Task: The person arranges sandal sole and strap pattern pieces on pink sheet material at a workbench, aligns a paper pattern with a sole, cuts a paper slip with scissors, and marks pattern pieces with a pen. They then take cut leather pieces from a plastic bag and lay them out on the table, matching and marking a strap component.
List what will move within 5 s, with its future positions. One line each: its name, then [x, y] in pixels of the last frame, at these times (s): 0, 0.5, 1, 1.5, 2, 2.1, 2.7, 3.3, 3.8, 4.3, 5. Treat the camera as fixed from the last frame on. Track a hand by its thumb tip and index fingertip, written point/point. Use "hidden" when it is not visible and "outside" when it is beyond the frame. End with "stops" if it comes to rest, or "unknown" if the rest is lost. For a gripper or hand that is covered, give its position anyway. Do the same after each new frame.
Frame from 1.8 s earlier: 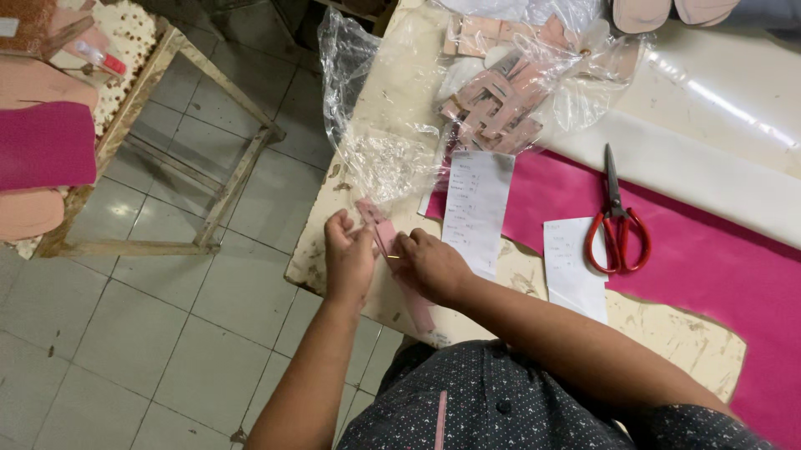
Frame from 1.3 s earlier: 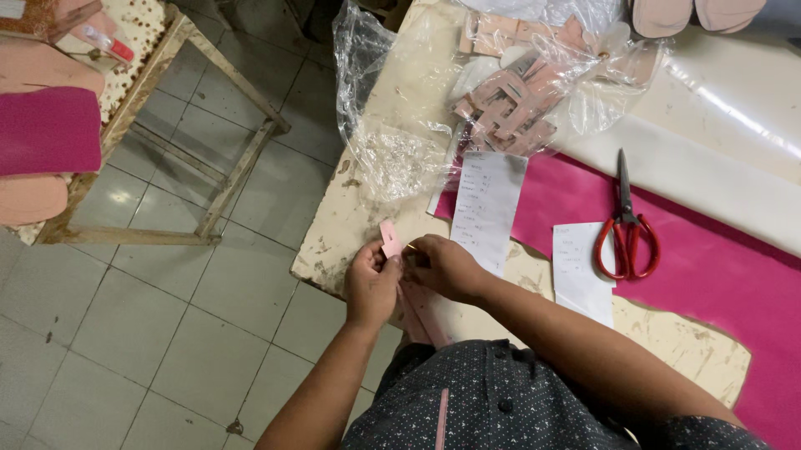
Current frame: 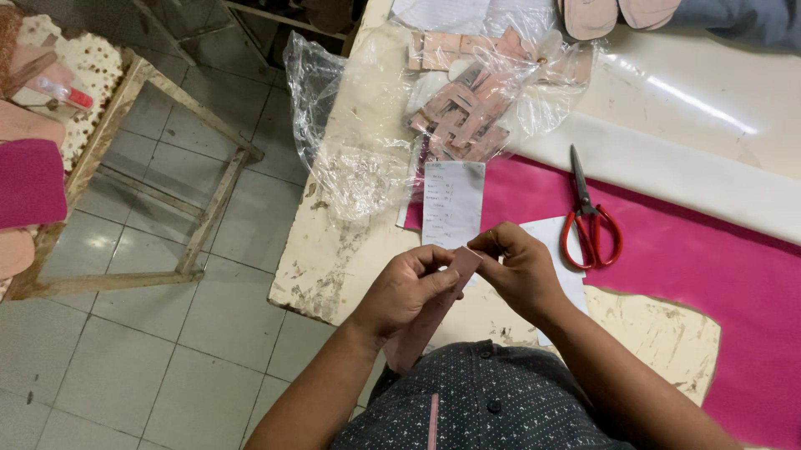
bundle of pink strap patterns: [428, 312] [418, 305] [404, 298] [341, 318] [408, 302] [416, 309] [460, 264] [533, 198] [630, 49] outside [496, 232]
clear plastic bag of strap and H-shaped patterns: [448, 110] [448, 110] [448, 110] [448, 110] [448, 110] [448, 110] [448, 110] [465, 159] [474, 158] [426, 113] [444, 144]
left hand: [456, 272]/[465, 266] [440, 265]/[438, 250] [421, 255]/[425, 253] [416, 337]/[428, 332] [412, 254]/[410, 224] [423, 263]/[428, 244] [344, 190]/[310, 174] [408, 307]/[411, 294] [343, 192]/[349, 177] [356, 250]/[355, 237] [484, 251]/[477, 236]
right hand: [473, 256]/[477, 248] [488, 246]/[486, 255] [458, 275]/[461, 276] [448, 324]/[449, 326] [448, 286]/[447, 260] [451, 270]/[446, 245] [538, 214]/[528, 210] [537, 268]/[531, 256] [597, 140]/[594, 129] outside [550, 287]/[541, 282]

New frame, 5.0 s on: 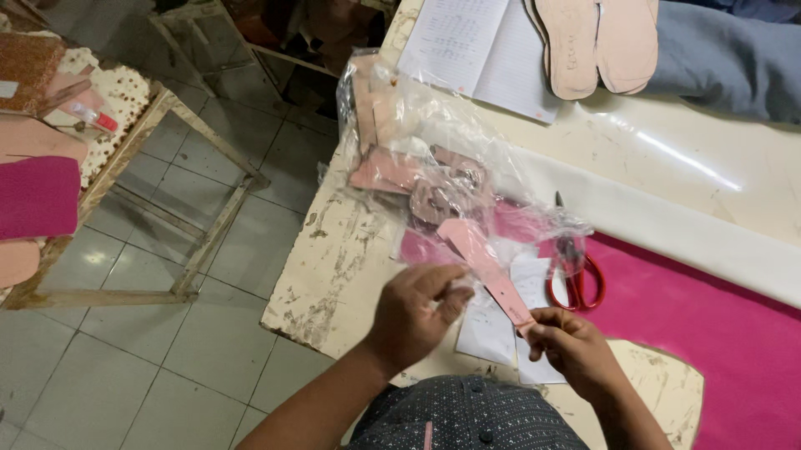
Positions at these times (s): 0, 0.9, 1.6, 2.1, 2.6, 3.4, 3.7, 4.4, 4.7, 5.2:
bundle of pink strap patterns: [488, 273] [400, 242] [372, 222] hidden hidden outside outside outside outside hidden
clear plastic bag of strap and H-shaped patterns: [438, 188] [461, 215] [413, 207] [452, 61] outside stops
left hand: [471, 291]/[465, 275] [472, 337]/[466, 318] [383, 261]/[390, 259] unknown
right hand: [539, 330]/[530, 325] [460, 264]/[466, 255] [492, 333]/[485, 315] [544, 384]/[542, 374] [576, 408]/[572, 388] [494, 166]/[507, 181] [508, 187]/[509, 194] unknown

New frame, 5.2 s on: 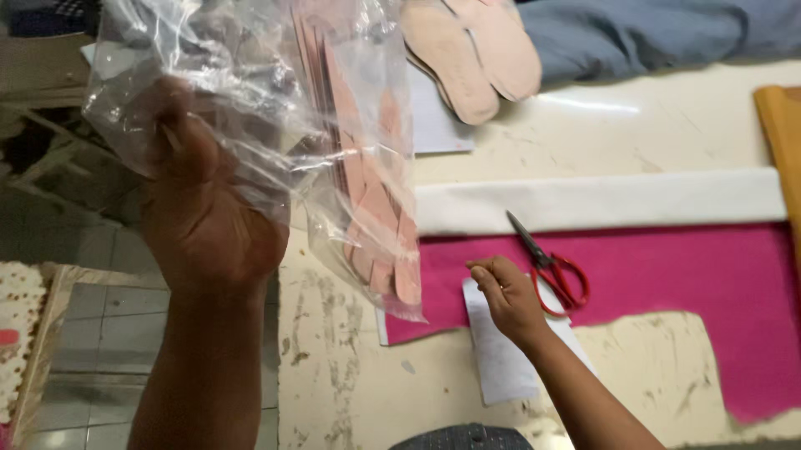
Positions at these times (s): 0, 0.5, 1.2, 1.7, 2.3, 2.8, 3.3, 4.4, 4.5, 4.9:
clear plastic bag of U-shaped patterns: [325, 144] [445, 236] [445, 236] [445, 236] [445, 236] [445, 236] [445, 236] [445, 236] [442, 228] [450, 217]
mustard-brown leather sheet: [783, 150] [783, 150] outside outside outside outside outside [730, 239] stops
thin gold pen: hidden hidden outside hidden hidden hidden hidden [715, 318] [664, 322] [627, 329]
left hand: [196, 135]/[192, 104] [321, 260]/[297, 249] [482, 389]/[447, 360] [523, 382]/[491, 357] [654, 347]/[637, 331] [676, 351]/[665, 334] [604, 380]/[586, 364] [459, 337]/[427, 340] [424, 313]/[388, 322] [448, 265]/[421, 267]
right hand: [480, 273]/[476, 272] [649, 446]/[639, 429] outside outside [750, 401]/[715, 366] outside outside [707, 326]/[698, 313] [663, 329]/[649, 319] [620, 341]/[620, 331]

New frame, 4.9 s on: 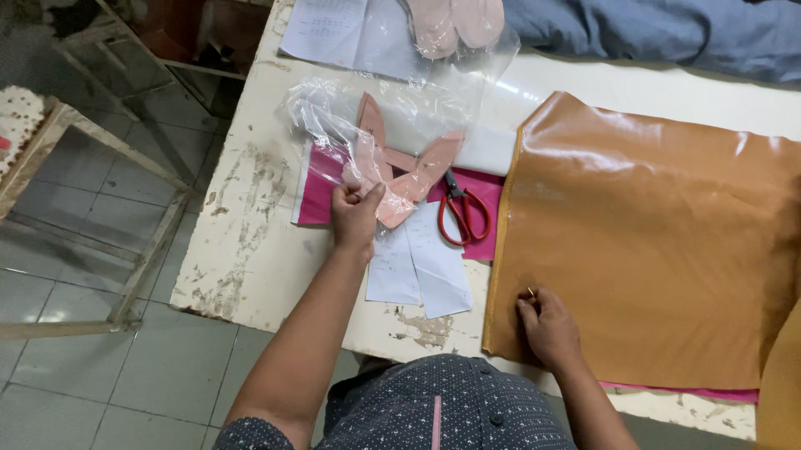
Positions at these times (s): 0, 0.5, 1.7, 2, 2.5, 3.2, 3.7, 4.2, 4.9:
clear plastic bag of U-shaped patterns: [390, 138] [385, 129] [362, 137] [418, 154] [491, 252] [469, 245] [489, 264] [421, 220] [397, 204]
stack of pink U-shaped patterns: hidden hidden hidden hidden hidden hidden [464, 288] [527, 203] [442, 184]
thin gold pen: [532, 294] [530, 292] [530, 293] [557, 291] hidden hidden hidden [638, 242] [664, 232]
left hand: [381, 185]/[360, 184] [336, 159]/[339, 153] [344, 182]/[326, 163] [351, 228]/[352, 195] [362, 281]/[370, 262] [358, 283]/[363, 266] [392, 294]/[404, 281] [331, 259]/[333, 252] [317, 249]/[317, 244]
right hand: [522, 302]/[527, 296] [518, 308]/[526, 296] [514, 312]/[526, 300] [542, 296]/[536, 293] [713, 241]/[734, 249] [562, 242]/[545, 221] [492, 270]/[483, 267] [611, 231]/[605, 219] [632, 216]/[622, 213]

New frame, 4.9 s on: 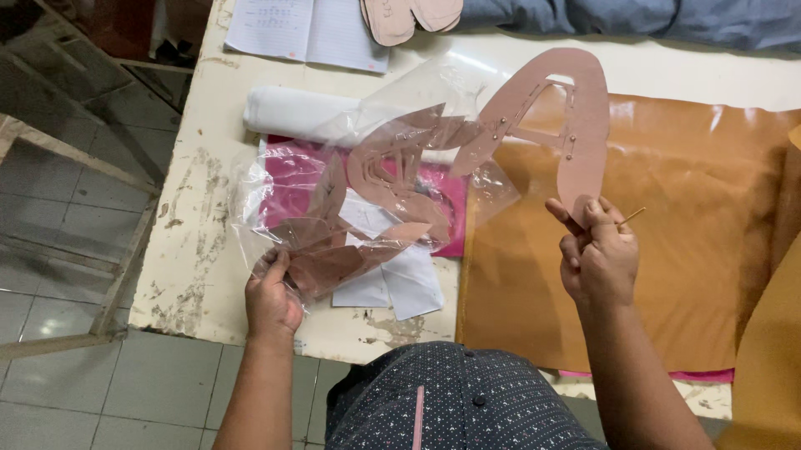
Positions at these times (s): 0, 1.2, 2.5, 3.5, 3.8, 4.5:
clear plastic bag of U-shaped patterns: [363, 200] [302, 214] stops
pink U-shaped pattern marked 40: [544, 131] [528, 301] [545, 306] [538, 310] stops
thin gold pen: [630, 217] [605, 335] [616, 319] hidden hidden hidden
left hand: [282, 252]/[282, 248] [441, 326]/[445, 309] [458, 333]/[458, 310] [486, 335]/[482, 303] [486, 333]/[479, 297] [487, 332]/[478, 294]
right hand: [597, 203]/[587, 200] [585, 342]/[583, 343] [582, 331]/[578, 318] [556, 334]/[559, 313] [561, 324]/[568, 299] [562, 326]/[574, 297]

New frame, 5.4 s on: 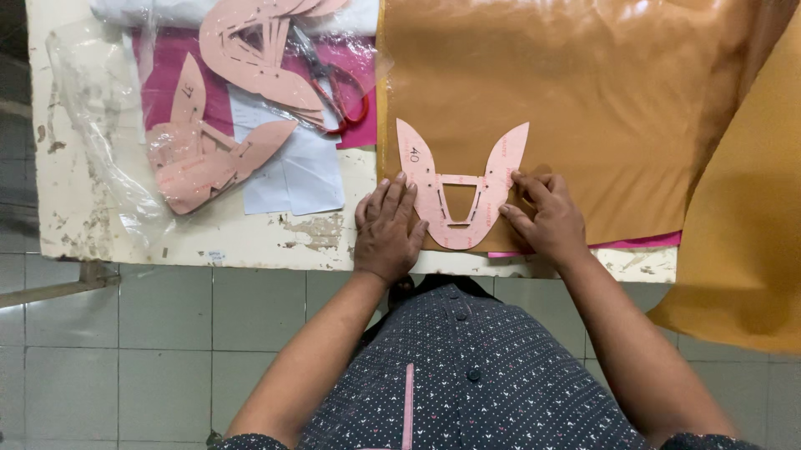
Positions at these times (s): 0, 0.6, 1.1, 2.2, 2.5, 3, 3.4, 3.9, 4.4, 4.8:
thin gold pen: hidden hidden hidden hidden [501, 137] hidden hidden hidden [444, 162] [453, 171]
left hand: [424, 223]/[410, 186] [429, 228]/[410, 185] [428, 227]/[409, 185] [432, 221]/[421, 187] [453, 221]/[437, 190] [471, 230]/[468, 212] [453, 196]/[441, 169] [443, 173]/[408, 154] [432, 209]/[430, 187] [433, 212]/[431, 186]
right hand: [503, 209]/[516, 176] [502, 207]/[518, 172] [501, 207]/[516, 173] [505, 209]/[517, 175] [486, 157]/[482, 151] [413, 196]/[414, 193] [405, 134]/[410, 133] [402, 101]/[407, 102] [451, 162]/[452, 160] [460, 170]/[463, 167]

